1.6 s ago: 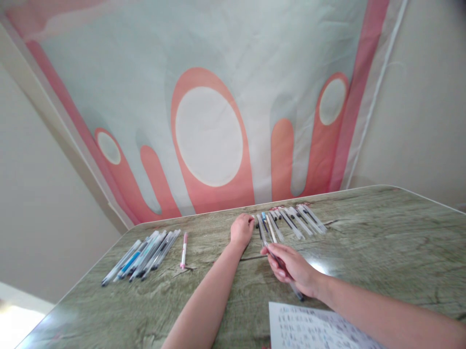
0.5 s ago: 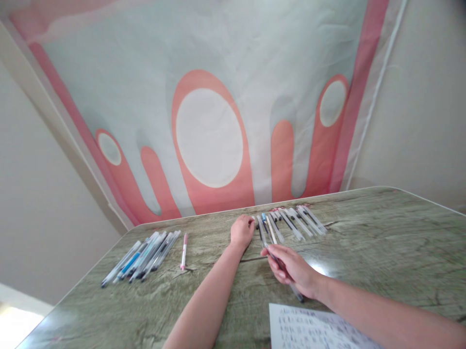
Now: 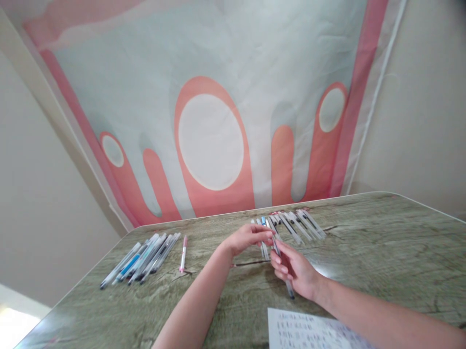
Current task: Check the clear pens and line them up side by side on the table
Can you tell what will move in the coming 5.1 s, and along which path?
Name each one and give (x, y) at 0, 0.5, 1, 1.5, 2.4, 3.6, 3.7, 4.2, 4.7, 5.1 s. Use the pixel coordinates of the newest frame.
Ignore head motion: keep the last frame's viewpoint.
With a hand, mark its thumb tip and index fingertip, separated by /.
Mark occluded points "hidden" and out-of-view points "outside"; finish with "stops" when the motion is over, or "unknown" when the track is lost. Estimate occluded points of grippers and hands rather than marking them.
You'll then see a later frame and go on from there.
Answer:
clear pen with black refill: (282, 266) (268, 235) (263, 233) (260, 230) (257, 234) (260, 235) (260, 235) (260, 231) (253, 237) (251, 237)
small black pen end plug: (293, 296) (282, 251) hidden hidden hidden hidden hidden hidden hidden hidden
left hand: (270, 234)/(275, 233) (254, 217)/(257, 220) (247, 215)/(248, 218) (245, 214)/(246, 216) (245, 214)/(246, 217) (247, 217)/(251, 217) (246, 217)/(250, 216) (258, 229)/(263, 227) (251, 236)/(253, 238) (249, 235)/(250, 238)
right hand: (277, 243)/(272, 248) (279, 242)/(274, 254) (276, 244)/(276, 256) (275, 244)/(270, 252) (272, 249)/(268, 255) (273, 247)/(266, 256) (271, 248)/(267, 257) (270, 250)/(269, 260) (264, 258)/(270, 266) (264, 259)/(263, 266)

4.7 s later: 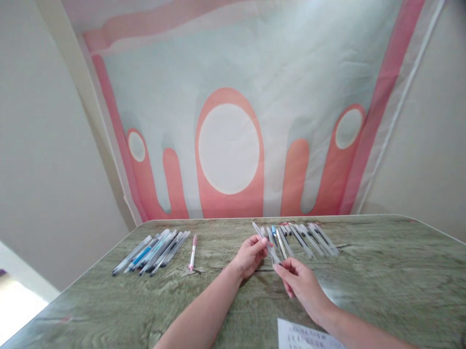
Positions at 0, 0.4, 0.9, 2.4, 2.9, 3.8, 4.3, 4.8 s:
clear pen with black refill: (266, 242) (264, 243) (234, 227) (263, 244) (263, 245) (264, 253) stops
left hand: (265, 241)/(266, 244) (263, 240)/(262, 244) (233, 224)/(236, 225) (265, 241)/(263, 238) (265, 231)/(268, 238) (262, 241)/(259, 240) (258, 240)/(259, 240) (258, 244)/(259, 241)
right hand: (277, 265)/(281, 275) (277, 266)/(275, 273) (276, 269)/(276, 280) (283, 261)/(279, 268) (280, 261)/(277, 268) (279, 263)/(275, 268) (280, 264)/(273, 260) (267, 229)/(266, 227)

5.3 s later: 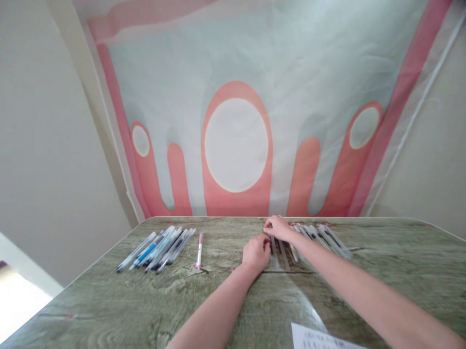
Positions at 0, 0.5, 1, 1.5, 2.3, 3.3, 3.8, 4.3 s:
clear pen with dark refill: hidden hidden hidden hidden hidden (197, 243) (280, 258) (277, 258)
translucent white pen cap: hidden hidden hidden hidden hidden (199, 226) (280, 229) (269, 229)
left hand: (268, 245)/(271, 243) (269, 245)/(271, 243) (256, 234)/(258, 232) (192, 233)/(191, 232) (196, 235)/(179, 236) (204, 235)/(199, 238) (280, 241)/(278, 248) (269, 231)/(277, 233)
right hand: (266, 229)/(267, 229) (270, 227)/(265, 228) (271, 251)/(262, 250) (272, 309)/(265, 314) (273, 310)/(266, 316) (272, 309)/(265, 315) (286, 263)/(274, 274) (284, 260)/(276, 268)

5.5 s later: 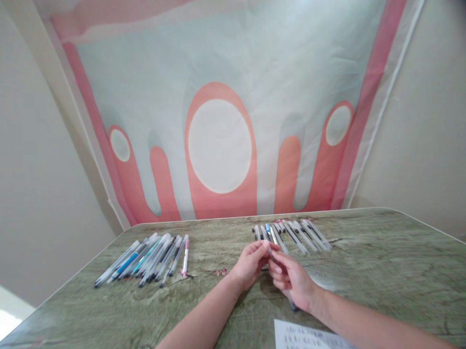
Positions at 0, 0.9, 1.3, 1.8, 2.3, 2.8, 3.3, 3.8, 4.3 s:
clear pen with dark refill: (281, 278) (281, 281) (284, 282) (284, 285) (280, 291) stops
translucent white pen cap: (267, 245) (268, 246) (269, 246) (255, 237) (244, 230) (244, 232) (246, 231) (249, 230) (251, 230)
left hand: (267, 244)/(278, 248) (269, 246)/(271, 251) (270, 243)/(281, 247) (269, 244)/(279, 250) (241, 227)/(248, 230) (245, 227)/(243, 227) (250, 225)/(249, 225) (249, 226)/(249, 226) (241, 245)/(239, 243)
right hand: (273, 251)/(273, 259) (273, 253)/(269, 261) (273, 250)/(273, 262) (270, 251)/(269, 258) (269, 257)/(264, 262) (267, 263)/(263, 265) stops

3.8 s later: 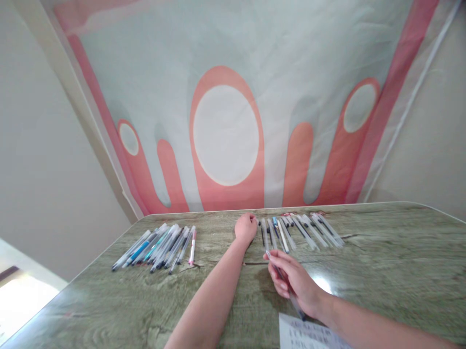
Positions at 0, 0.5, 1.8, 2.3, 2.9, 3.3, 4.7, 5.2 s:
clear pen with dark refill: (286, 286) (285, 286) (285, 288) (286, 287) (285, 286) (286, 284) (286, 286) (288, 267)
left hand: (254, 219)/(254, 219) (246, 237)/(244, 235) (230, 242)/(219, 240) (217, 240)/(217, 241) (250, 232)/(250, 233) (255, 224)/(255, 224) (257, 225)/(257, 225) (271, 228)/(278, 229)
right hand: (271, 257)/(266, 259) (271, 259)/(266, 260) (271, 259)/(266, 260) (271, 259)/(266, 261) (270, 258)/(266, 259) (271, 258)/(266, 259) (271, 258)/(266, 258) (281, 247)/(277, 246)

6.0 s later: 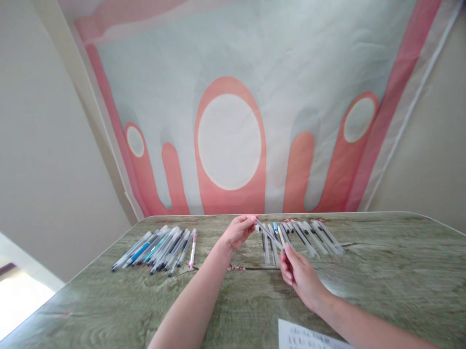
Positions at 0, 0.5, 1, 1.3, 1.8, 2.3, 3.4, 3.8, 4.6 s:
clear pen with dark refill: (272, 237) (271, 237) (265, 235) (267, 236) (269, 237) (258, 247) (256, 247) (254, 246) (256, 241)
left hand: (255, 219)/(258, 218) (255, 218)/(256, 219) (249, 216)/(250, 219) (252, 218)/(252, 221) (253, 217)/(254, 220) (241, 231)/(243, 233) (238, 230)/(241, 234) (238, 230)/(240, 235) (253, 239)/(258, 236)
right hand: (287, 246)/(282, 262) (285, 247)/(280, 259) (284, 248)/(278, 259) (282, 249)/(278, 262) (287, 245)/(280, 257) (276, 256)/(274, 267) (275, 254)/(271, 267) (270, 263)/(272, 269) (271, 261)/(274, 268)

